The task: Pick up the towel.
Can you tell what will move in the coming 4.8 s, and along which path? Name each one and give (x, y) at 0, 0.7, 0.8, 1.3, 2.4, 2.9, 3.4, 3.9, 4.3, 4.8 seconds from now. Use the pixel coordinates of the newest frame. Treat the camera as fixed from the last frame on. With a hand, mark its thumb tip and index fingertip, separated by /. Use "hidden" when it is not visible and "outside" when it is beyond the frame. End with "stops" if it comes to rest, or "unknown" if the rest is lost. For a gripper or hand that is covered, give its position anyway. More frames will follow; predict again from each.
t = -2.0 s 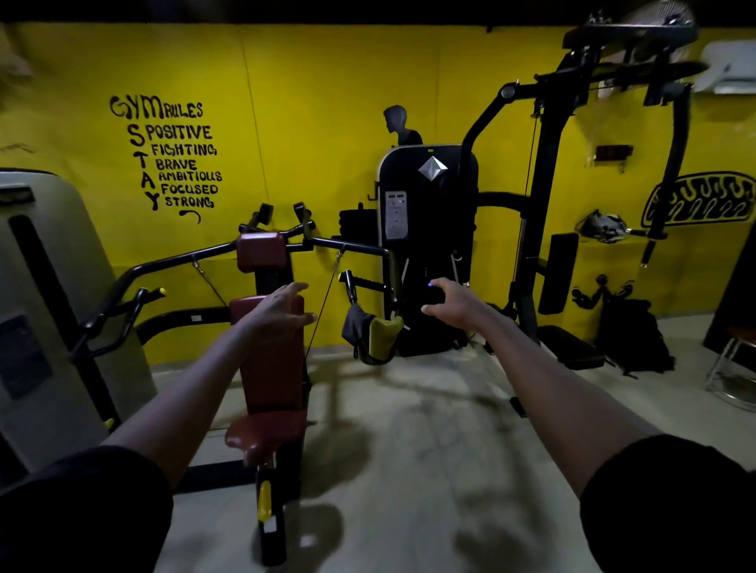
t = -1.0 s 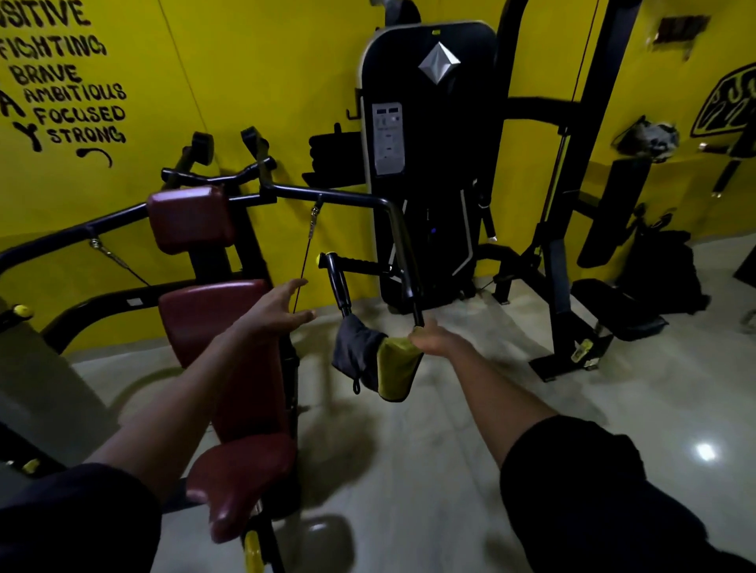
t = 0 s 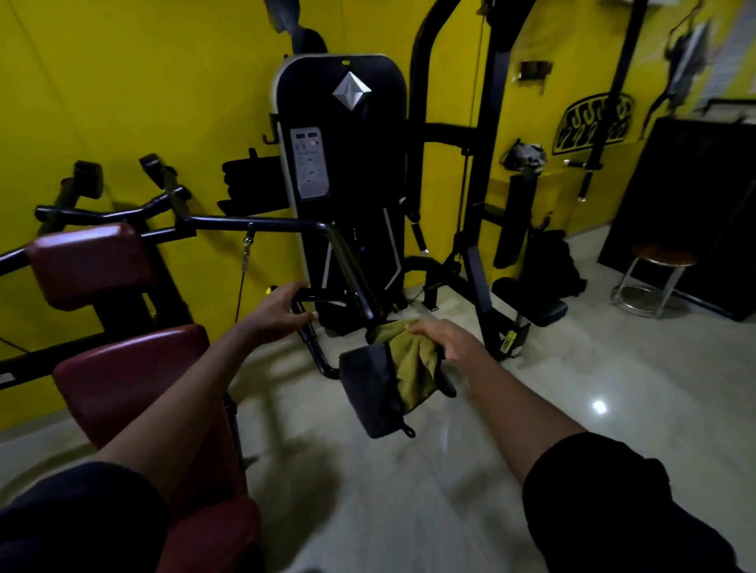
yellow and gray towel: (393, 375) (684, 372) outside outside hidden hidden hidden hidden hidden hidden
left hand: (314, 319)/(304, 287) (536, 302)/(531, 268) (599, 310)/(596, 274) outside unknown
right hand: (403, 330)/(409, 338) (729, 305)/(727, 307) outside unknown

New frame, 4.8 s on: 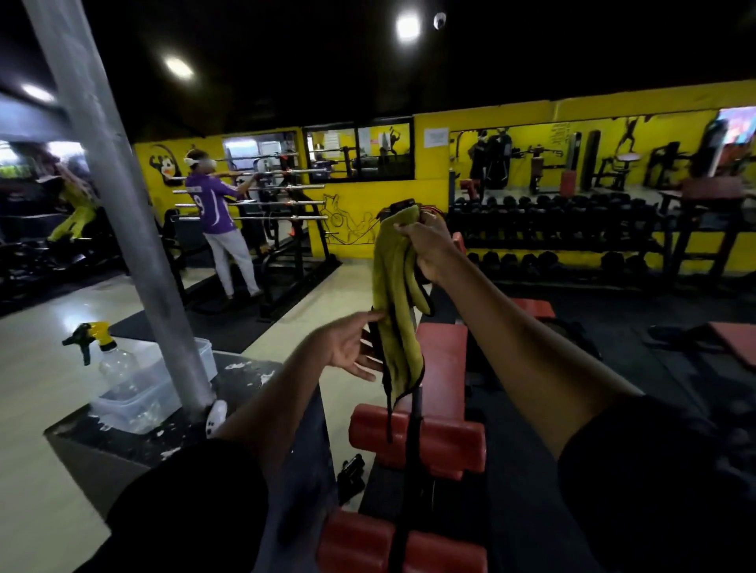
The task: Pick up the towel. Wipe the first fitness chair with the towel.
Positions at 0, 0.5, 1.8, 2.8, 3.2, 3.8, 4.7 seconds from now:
yellow and gray towel: (398, 305) (386, 316) (399, 336) (395, 362) (392, 397) (374, 384) (389, 521)
left hand: (387, 319)/(385, 348) (318, 300)/(328, 298) (307, 295)/(313, 302) (396, 339)/(385, 311) (375, 356)/(374, 331) (348, 344)/(371, 357) (341, 484)/(340, 475)
right hand: (395, 230)/(395, 224) (449, 240)/(448, 239) (479, 306)/(480, 299) (411, 329)/(400, 316) (391, 348)/(407, 349) (388, 396)/(385, 381) (372, 512)/(392, 486)

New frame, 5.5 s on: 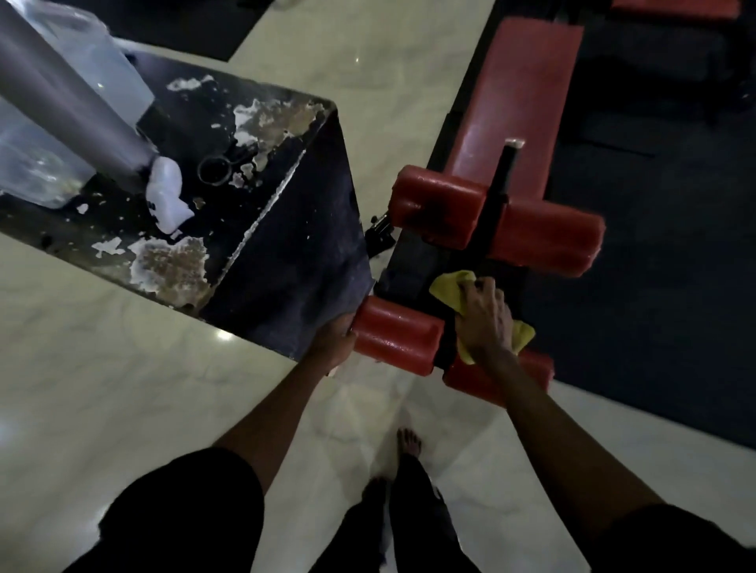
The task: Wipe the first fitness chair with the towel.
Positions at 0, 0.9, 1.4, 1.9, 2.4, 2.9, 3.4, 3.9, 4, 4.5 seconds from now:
yellow and gray towel: (475, 313) (408, 331) (395, 322) (390, 320) (399, 324) (412, 342) (383, 338) (383, 362) (386, 366) (369, 367)
left hand: (350, 334)/(355, 317) (335, 318)/(353, 321) (320, 317)/(351, 326) (321, 311)/(349, 324) (331, 297)/(357, 312) (355, 301)/(367, 302) (352, 287)/(367, 304) (390, 316)/(394, 298) stops
right hand: (462, 318)/(465, 289) (386, 318)/(395, 295) (372, 315)/(381, 293) (365, 300)/(377, 287) (372, 310)/(387, 293) (401, 346)/(417, 321) (370, 359)/(373, 329) (395, 362)/(420, 379) (404, 369)/(426, 383) (399, 373)/(400, 366)

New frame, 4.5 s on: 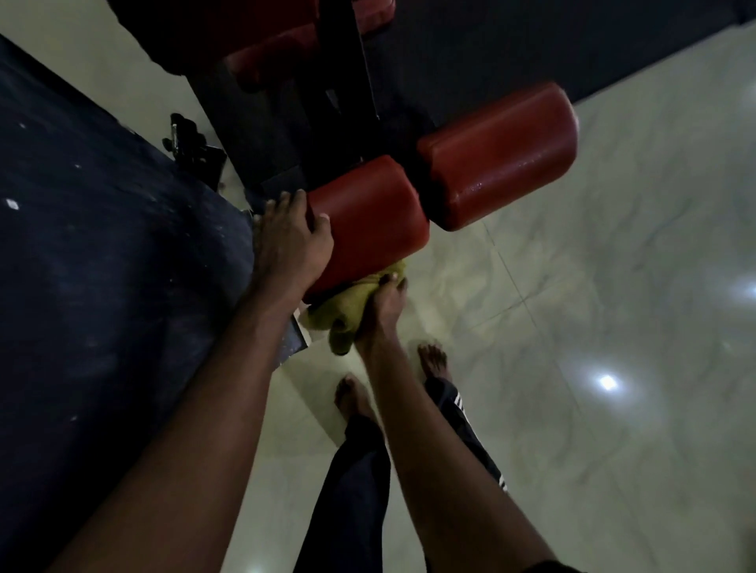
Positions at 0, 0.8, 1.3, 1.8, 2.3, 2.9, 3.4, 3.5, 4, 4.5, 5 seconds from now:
yellow and gray towel: (352, 302) (517, 168) (522, 129) (529, 115) (547, 103) (554, 143) (522, 202) (498, 216) (481, 234) (520, 214) (591, 137)
left hand: (320, 211)/(298, 187) (395, 162)/(374, 157) (392, 167)/(376, 157) (388, 168)/(375, 155) (393, 167)/(379, 160) (465, 146)/(453, 114) (466, 141)/(455, 111) (466, 140)/(455, 112) (466, 142)/(456, 109) stops
right hand: (392, 274)/(383, 266) (505, 151)/(551, 108) (469, 131)/(486, 80) (483, 95)/(488, 66) (521, 74)/(527, 49) (545, 125)/(574, 99) (529, 186)/(562, 192) (518, 201)/(539, 209) (521, 208)/(504, 206) (554, 192)/(545, 185) (588, 104)/(588, 83)

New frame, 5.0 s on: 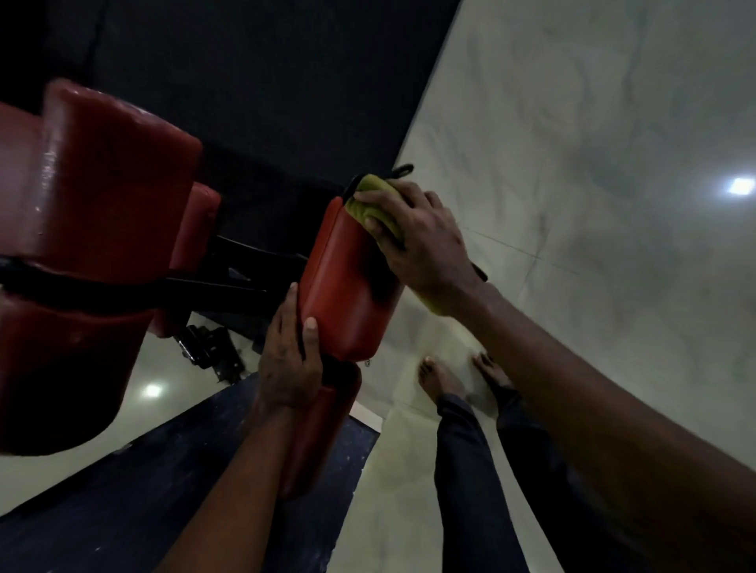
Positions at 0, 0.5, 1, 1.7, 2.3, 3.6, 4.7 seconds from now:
yellow and gray towel: (402, 234) (384, 225) (363, 234) outside (9, 341) outside outside
left hand: (309, 319)/(291, 284) (308, 318)/(288, 283) (297, 317)/(292, 286) outside outside outside outside
right hand: (371, 221)/(362, 194) (360, 205)/(356, 182) (328, 202)/(333, 174) outside outside outside outside

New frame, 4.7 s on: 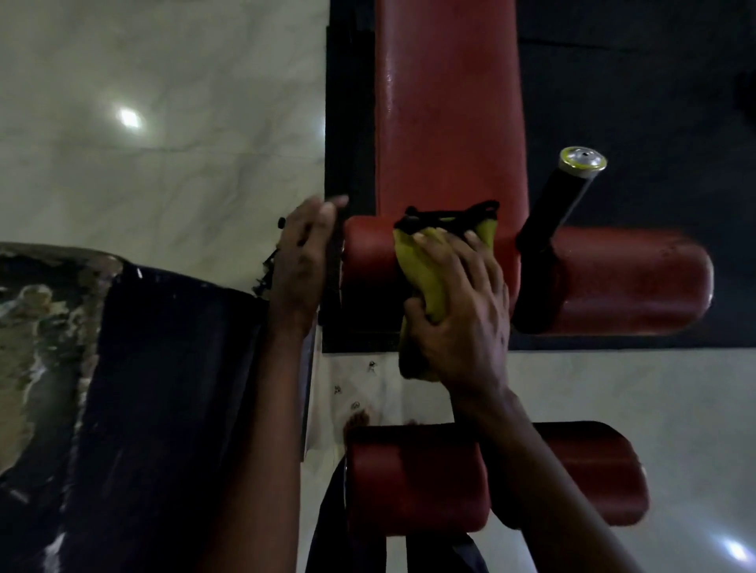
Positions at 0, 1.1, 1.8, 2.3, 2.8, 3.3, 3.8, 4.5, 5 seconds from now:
yellow and gray towel: (439, 281) (450, 317) (420, 339) (509, 338) (635, 301) (611, 276) (660, 282) (656, 275) (680, 273)
left hand: (333, 207)/(356, 200) (367, 211)/(393, 220) (362, 209)/(389, 220) (385, 211)/(385, 222) (528, 251)/(483, 240) (527, 250)/(496, 237) (514, 251)/(488, 228) (553, 265)/(494, 233) (557, 258)/(488, 221)
right hand: (423, 293)/(429, 235) (407, 357)/(418, 303) (388, 369)/(382, 326) (474, 370)/(471, 325) (633, 267)/(646, 229) (604, 226)/(610, 202) (643, 246)/(646, 210) (602, 238)/(600, 231) (655, 236)/(634, 219)

